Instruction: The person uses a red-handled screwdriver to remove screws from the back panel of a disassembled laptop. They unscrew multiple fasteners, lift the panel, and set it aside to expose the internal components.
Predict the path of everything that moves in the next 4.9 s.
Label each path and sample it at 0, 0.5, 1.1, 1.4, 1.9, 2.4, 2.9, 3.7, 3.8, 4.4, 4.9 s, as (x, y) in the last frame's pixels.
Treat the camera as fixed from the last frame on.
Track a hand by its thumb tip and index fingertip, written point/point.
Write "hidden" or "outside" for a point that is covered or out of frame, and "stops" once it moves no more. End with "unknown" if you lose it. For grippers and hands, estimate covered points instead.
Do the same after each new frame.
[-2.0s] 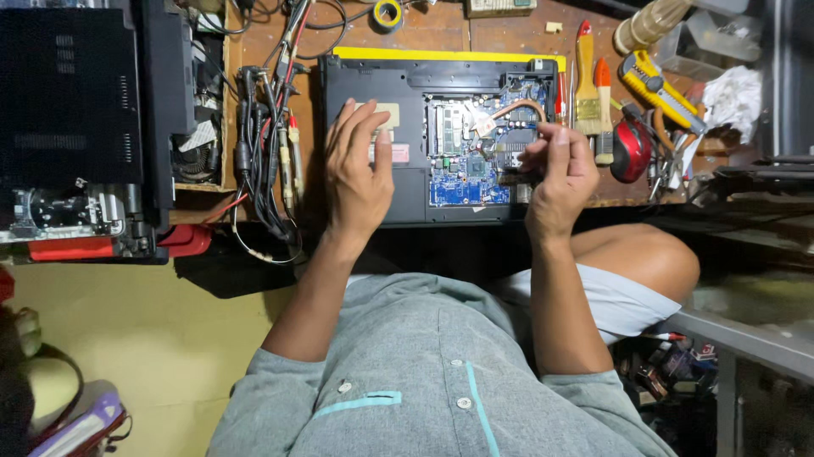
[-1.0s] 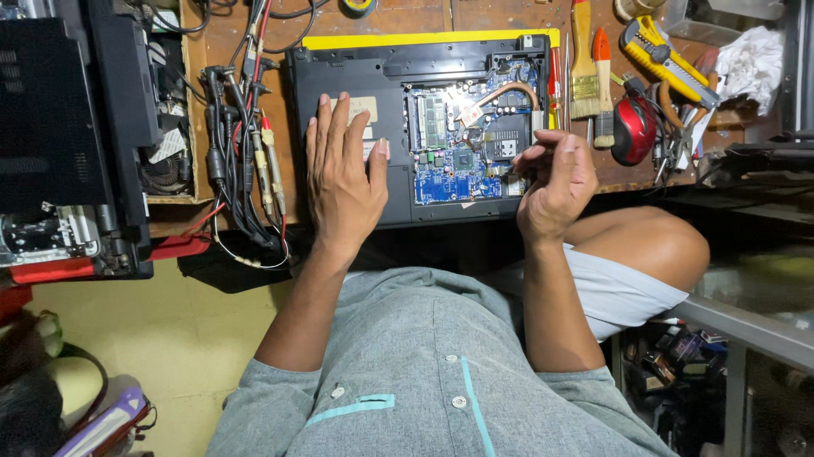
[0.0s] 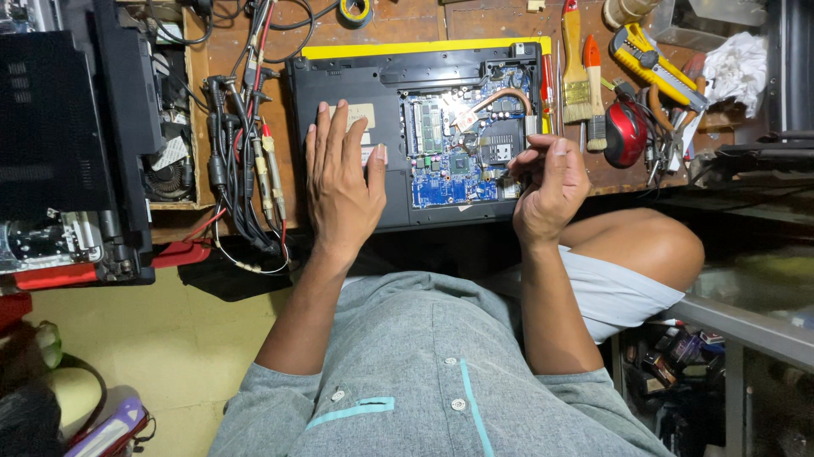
red-handled screwdriver: (546, 105) (546, 105) (546, 105) (562, 113) (726, 193) (593, 155) (510, 121) (500, 134) (496, 133) (464, 116) (465, 115)
left hand: (380, 148)/(364, 122) (381, 147)/(365, 122) (385, 148)/(367, 122) (388, 147)/(368, 124) (438, 125)/(440, 100) (431, 136)/(447, 117) (424, 149)/(456, 131) (424, 149)/(458, 130) (423, 148)/(455, 130) (459, 135)/(471, 105) (463, 129)/(461, 140)
right hand: (562, 144)/(533, 140) (584, 144)/(553, 138) (555, 170)/(567, 173) (569, 165)/(575, 173) (663, 125)/(669, 118) (730, 120)/(631, 98) (589, 75)/(536, 114) (557, 100)/(520, 133) (555, 94)/(514, 132) (526, 69)/(489, 86) (527, 93)/(456, 111)

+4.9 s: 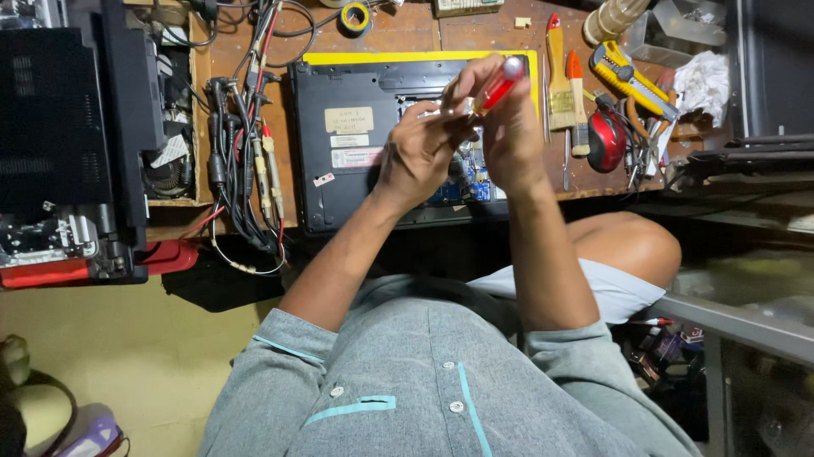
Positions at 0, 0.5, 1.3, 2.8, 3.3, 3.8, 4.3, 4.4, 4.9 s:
red-handled screwdriver: (477, 110) (480, 117) (494, 113) (492, 104) (525, 94) (579, 80) (570, 86) (561, 89) (530, 72)
left hand: (463, 131)/(461, 142) (472, 131)/(482, 128) (462, 134)/(470, 131) (432, 115)/(446, 108) (430, 116)/(443, 108) (451, 124)/(448, 124) (450, 121)/(445, 120) (452, 122)/(444, 119) (419, 107)/(431, 97)
right hand: (533, 91)/(462, 111) (474, 115)/(460, 126) (474, 120)/(465, 107) (472, 122)/(456, 110) (480, 117)/(469, 99) (540, 87)/(544, 81) (529, 94)/(534, 89) (516, 97)/(518, 91) (489, 85)/(491, 78)

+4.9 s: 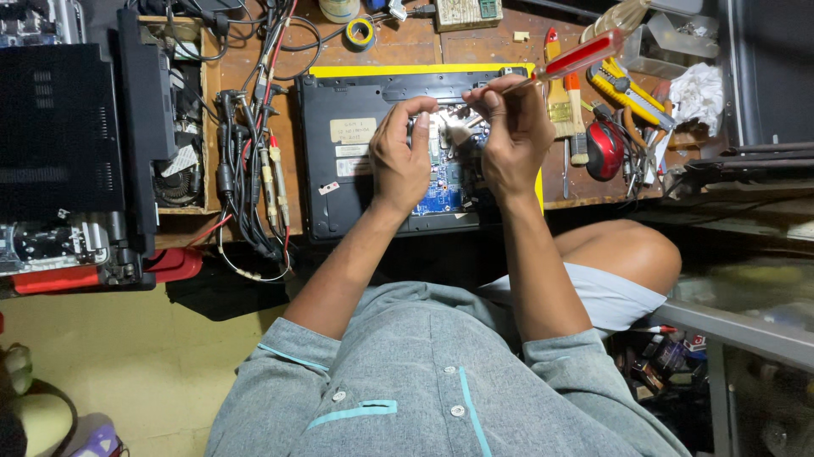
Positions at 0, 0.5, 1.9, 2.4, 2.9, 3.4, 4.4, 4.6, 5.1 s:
red-handled screwdriver: (529, 81) (505, 76) (479, 52) (473, 66) (472, 66) (466, 68) (472, 69) (474, 66) (467, 65)
left hand: (423, 115)/(433, 106) (429, 116)/(438, 104) (471, 93)/(463, 92) (466, 97)/(468, 81) (461, 96)/(459, 99) (462, 98)/(460, 94) (460, 94)/(457, 99) (460, 96)/(466, 86) (462, 95)/(467, 89)
right hand: (490, 94)/(492, 87) (475, 89)/(475, 86) (512, 45)/(472, 20) (466, 72)/(460, 67) (460, 72)/(453, 64) (456, 70)/(449, 72) (461, 72)/(457, 80) (468, 72)/(458, 55) (462, 80)/(448, 57)

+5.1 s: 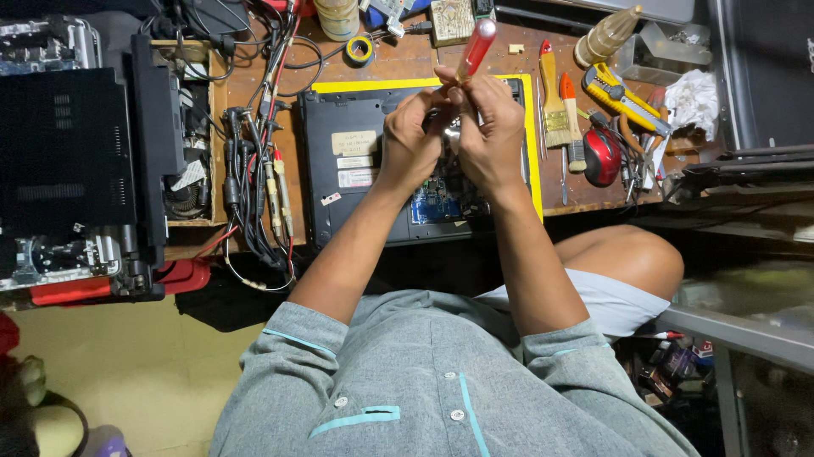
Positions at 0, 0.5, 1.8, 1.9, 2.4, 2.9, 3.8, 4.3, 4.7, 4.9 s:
red-handled screwdriver: (462, 79) (518, 67) (554, 86) (561, 87) (587, 104) (561, 103) (548, 78) (535, 90) (538, 85) (529, 91)
left hand: (458, 107)/(463, 101) (433, 96)/(446, 94) (454, 108)/(461, 109) (446, 103)/(460, 104) (451, 106)/(462, 108) (465, 112)/(474, 110) (505, 130)/(504, 133) stops
right hand: (458, 93)/(444, 72) (487, 82)/(478, 71) (521, 90)/(519, 83) (531, 91)/(529, 83) (554, 108)/(552, 105) (537, 107)/(533, 106) (573, 51)/(545, 79) (591, 64)/(543, 53) (594, 44)/(542, 61) (582, 56)/(561, 55)

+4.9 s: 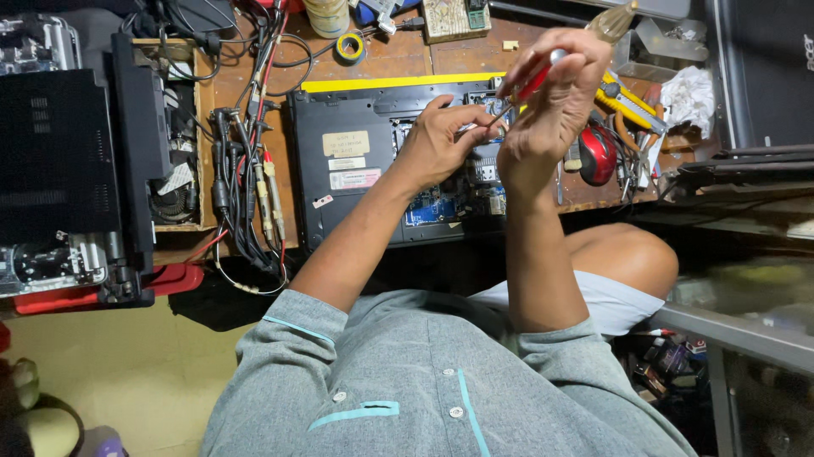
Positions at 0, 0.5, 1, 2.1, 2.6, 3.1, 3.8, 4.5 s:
red-handled screwdriver: (520, 96) (521, 96) (524, 92) (525, 89) (535, 87) (525, 96) (523, 82) (602, 90)
left hand: (492, 131)/(498, 130) (495, 129)/(506, 129) (495, 131)/(505, 123) (485, 131)/(490, 118) (473, 145)/(470, 139) (471, 145)/(469, 140) (473, 145)/(468, 142) (473, 122)/(473, 121)
right hand: (574, 61)/(553, 59) (582, 58)/(561, 55) (588, 54)/(547, 56) (497, 101)/(487, 96) (498, 105)/(491, 93) (491, 104)/(488, 99) (494, 103)/(484, 92) (550, 94)/(559, 79)

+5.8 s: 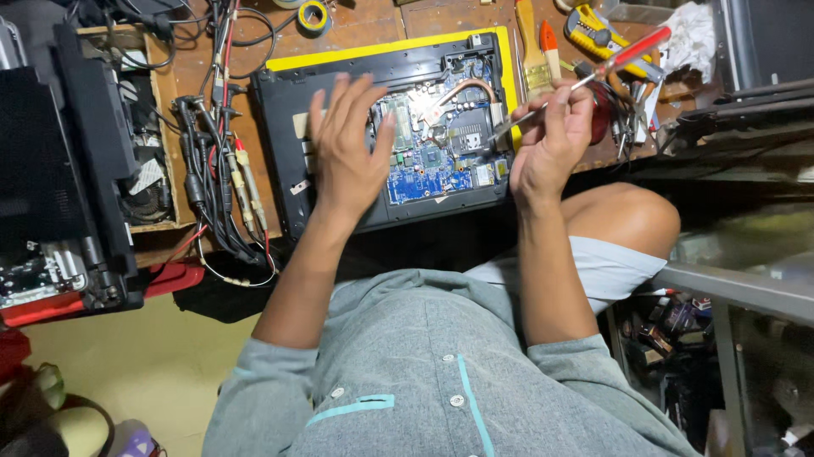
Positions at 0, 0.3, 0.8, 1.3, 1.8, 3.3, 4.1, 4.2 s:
red-handled screwdriver: (588, 80) (590, 95) (637, 86) (626, 38) (566, 10) outside outside (532, 3)
left hand: (388, 116)/(388, 100) (386, 140)/(362, 107) stops
right hand: (562, 90)/(557, 89) (573, 107)/(565, 99) (619, 91)/(612, 77) (741, 11)/(656, 12) outside/(581, 7) outside outside (510, 11)/(499, 2)

